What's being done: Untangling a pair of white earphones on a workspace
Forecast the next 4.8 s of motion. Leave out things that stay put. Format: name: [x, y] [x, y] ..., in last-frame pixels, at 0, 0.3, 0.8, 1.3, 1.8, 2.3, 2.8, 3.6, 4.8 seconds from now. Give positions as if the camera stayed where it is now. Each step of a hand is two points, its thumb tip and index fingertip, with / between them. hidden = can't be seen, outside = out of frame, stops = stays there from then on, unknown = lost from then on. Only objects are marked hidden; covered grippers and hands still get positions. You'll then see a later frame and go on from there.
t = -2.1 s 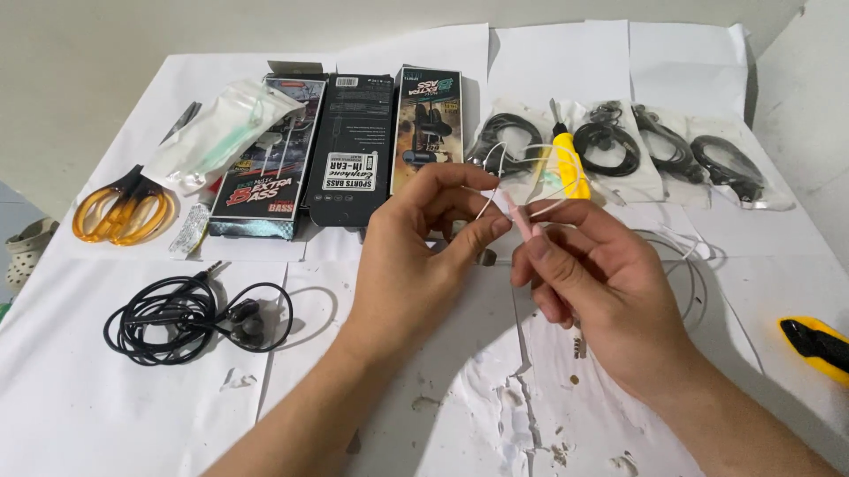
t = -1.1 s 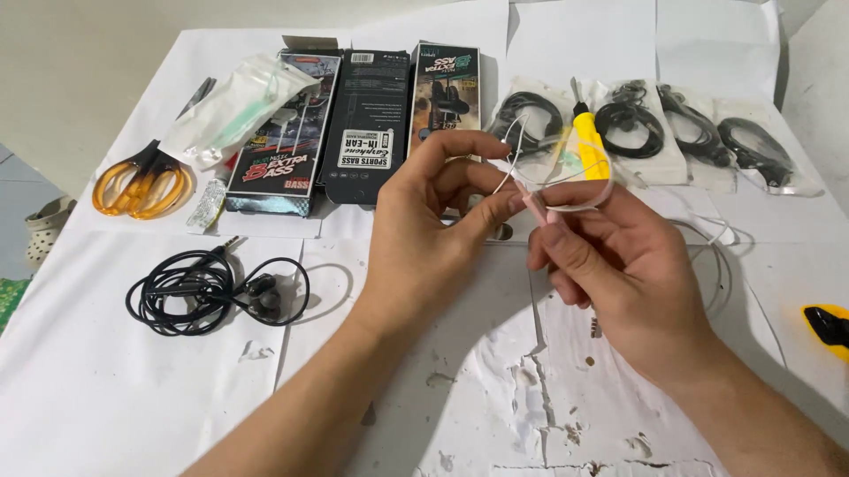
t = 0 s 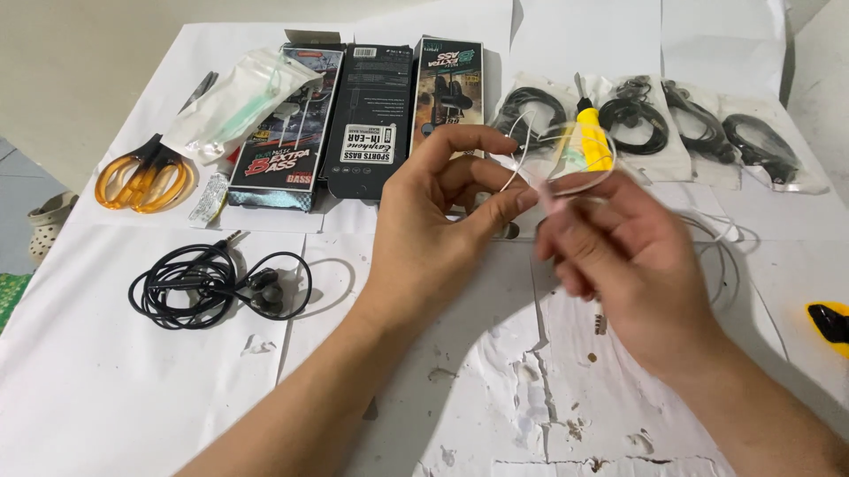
pink cleaning brush pen: [550, 203] [566, 188] [562, 193] [548, 199] [569, 188] [545, 203] [548, 197] [556, 194] [592, 175]
right hand: [569, 217]/[558, 196] [577, 208]/[567, 190] [584, 206]/[576, 181] [559, 220]/[551, 178] [580, 215]/[566, 184] [564, 221]/[544, 192] [567, 221]/[551, 191] [573, 216]/[555, 191] [601, 201]/[589, 172]

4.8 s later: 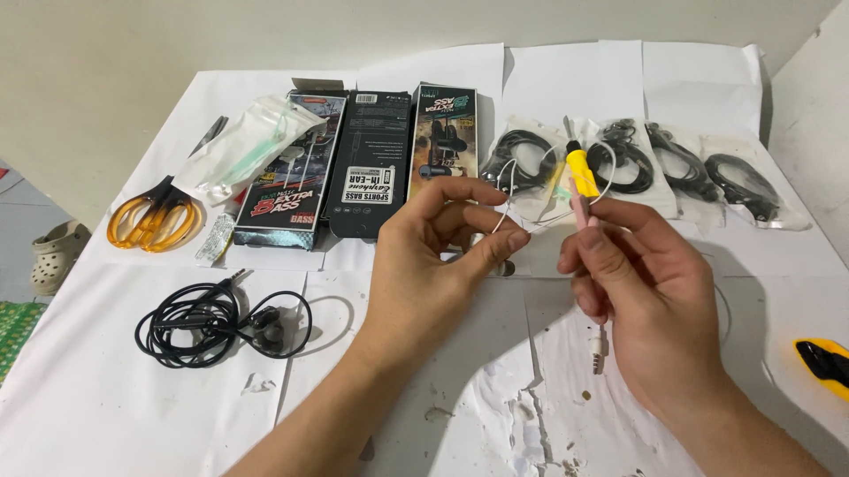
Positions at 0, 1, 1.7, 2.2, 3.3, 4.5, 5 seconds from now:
white wired earphones: [505, 216] [522, 234] [540, 258] [544, 259] [499, 272] [544, 245] [526, 240]
pink cleaning brush pen: [581, 217] [549, 258] [595, 251] [611, 256] [574, 319] [588, 242] [563, 248]
left hand: [523, 246]/[502, 203] [533, 256]/[520, 230] [542, 276]/[558, 230] [537, 281]/[555, 204] [488, 218]/[492, 194] [542, 267]/[543, 247] [529, 248]/[531, 227]
right hand: [590, 242]/[578, 214] [535, 283]/[530, 247] [566, 263]/[569, 234] [573, 271]/[586, 242] [517, 326]/[528, 269] [579, 258]/[573, 224] [557, 276]/[565, 243]

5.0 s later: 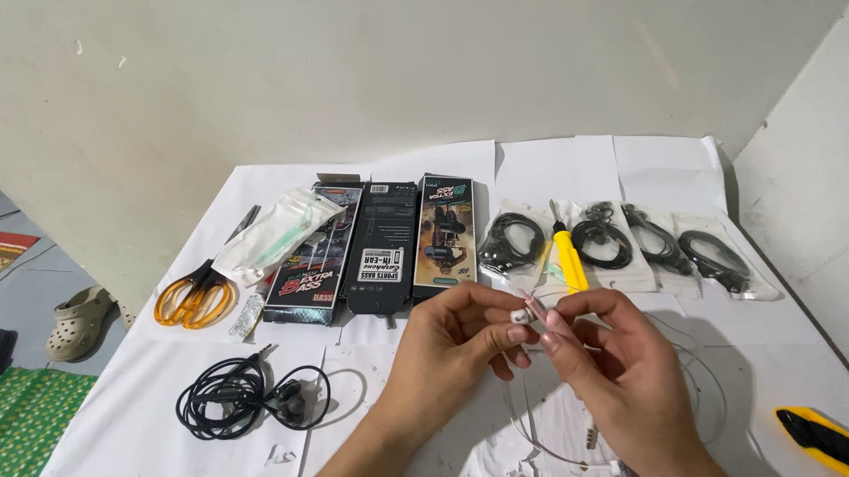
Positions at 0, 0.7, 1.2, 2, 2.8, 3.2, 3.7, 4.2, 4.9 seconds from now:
pink cleaning brush pen: [554, 323] [534, 327] [534, 324] [538, 324] [534, 333] [537, 331] [560, 332] stops
left hand: [521, 327]/[523, 307] [509, 317]/[513, 302] [509, 322]/[511, 308] [510, 325]/[509, 313] [511, 328]/[510, 318] [509, 329]/[515, 307] [509, 335]/[521, 312] [511, 337]/[525, 311] [507, 342]/[524, 308]
right hand: [551, 350]/[555, 318] [545, 340]/[527, 331] [546, 344]/[536, 335] [549, 340]/[538, 339] [542, 351]/[534, 344] [546, 355]/[538, 335] [552, 348]/[547, 329] [551, 352]/[550, 332] [548, 349]/[547, 322]

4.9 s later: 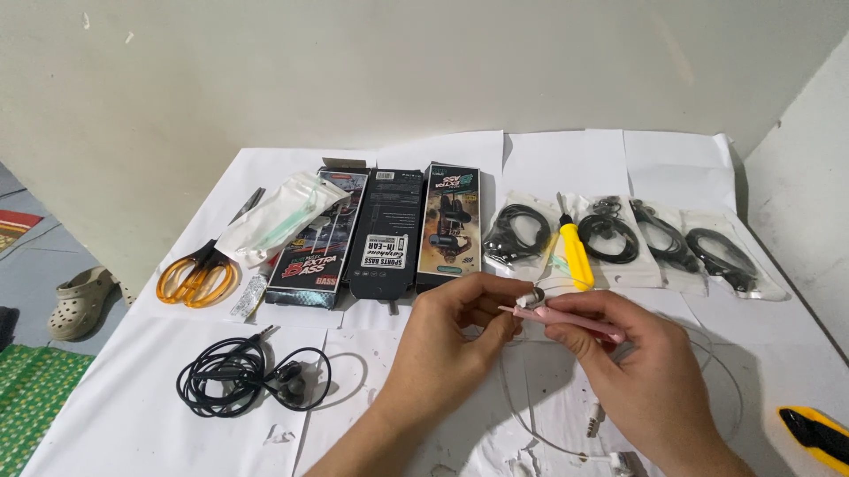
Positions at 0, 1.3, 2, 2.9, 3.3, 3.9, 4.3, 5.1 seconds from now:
pink cleaning brush pen: [565, 319] [554, 308] [541, 311] stops
left hand: [511, 329]/[530, 296] [529, 323]/[524, 296] [517, 322]/[523, 293] [513, 310]/[524, 287] [514, 309]/[524, 288] [515, 305]/[517, 295] [518, 309]/[519, 299] [519, 313]/[530, 293]
right hand: [551, 338]/[552, 311] [566, 320]/[550, 312] [552, 326]/[538, 331] [555, 330]/[544, 324] [554, 340]/[545, 324] [556, 330]/[543, 332] [558, 331]/[547, 329] [557, 327]/[546, 322]

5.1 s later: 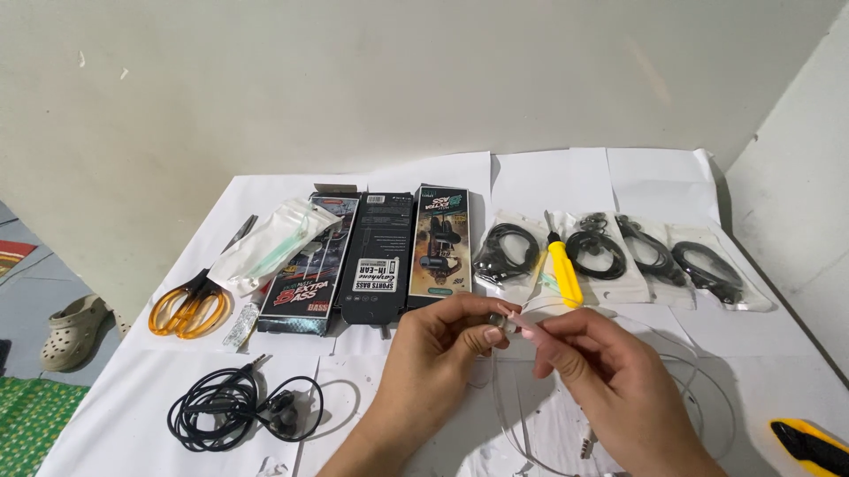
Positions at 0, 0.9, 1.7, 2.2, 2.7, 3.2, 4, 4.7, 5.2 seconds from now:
white wired earphones: [504, 323] [508, 328] [506, 334] [507, 329] [510, 332] [509, 339] [503, 346] [516, 330] [519, 339]
pink cleaning brush pen: [533, 331] [535, 338] [530, 342] [526, 344] [535, 347] [530, 350] [530, 354] [533, 328] [541, 342]
left hand: [504, 336]/[515, 315] [509, 340]/[502, 327] [504, 336]/[500, 326] [509, 335]/[505, 321] [514, 343]/[505, 326] [510, 336]/[513, 325] [500, 339]/[498, 324] [511, 329]/[510, 312] [509, 337]/[506, 323]
right hand: [544, 348]/[534, 343] [542, 355]/[527, 348] [537, 359]/[526, 354] [532, 363]/[528, 368] [529, 370]/[541, 367] [535, 356]/[512, 362] [541, 374]/[534, 348] [550, 355]/[543, 340] [553, 363]/[543, 349]

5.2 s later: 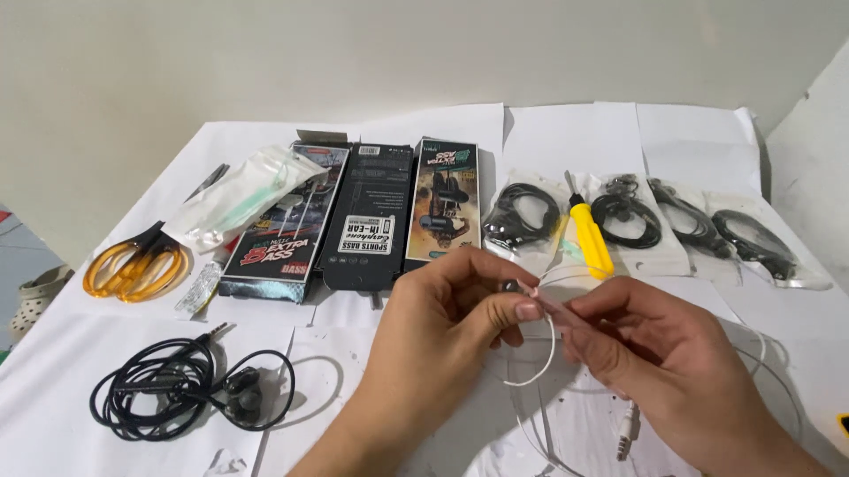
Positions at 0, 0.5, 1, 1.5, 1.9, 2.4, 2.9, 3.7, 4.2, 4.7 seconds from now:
white wired earphones: [541, 310] [540, 304] [526, 297] [527, 302] [519, 290] [522, 291] [522, 293] [523, 303] [529, 305] [522, 299]
left hand: [534, 304]/[529, 288] [534, 309]/[528, 282] [532, 308]/[532, 280] [535, 319]/[534, 286] [520, 305]/[526, 278] [507, 296]/[523, 281] [518, 296]/[513, 282] [514, 307]/[514, 269] [518, 303]/[526, 271] [513, 295]/[528, 283]
right hand: [578, 340]/[565, 323] [578, 336]/[565, 322] [575, 336]/[559, 340] [572, 341]/[565, 333] [567, 342]/[561, 326] [567, 338]/[561, 320] [570, 333]/[562, 312] [565, 335]/[561, 324] [574, 339]/[567, 321] [572, 343]/[563, 315]

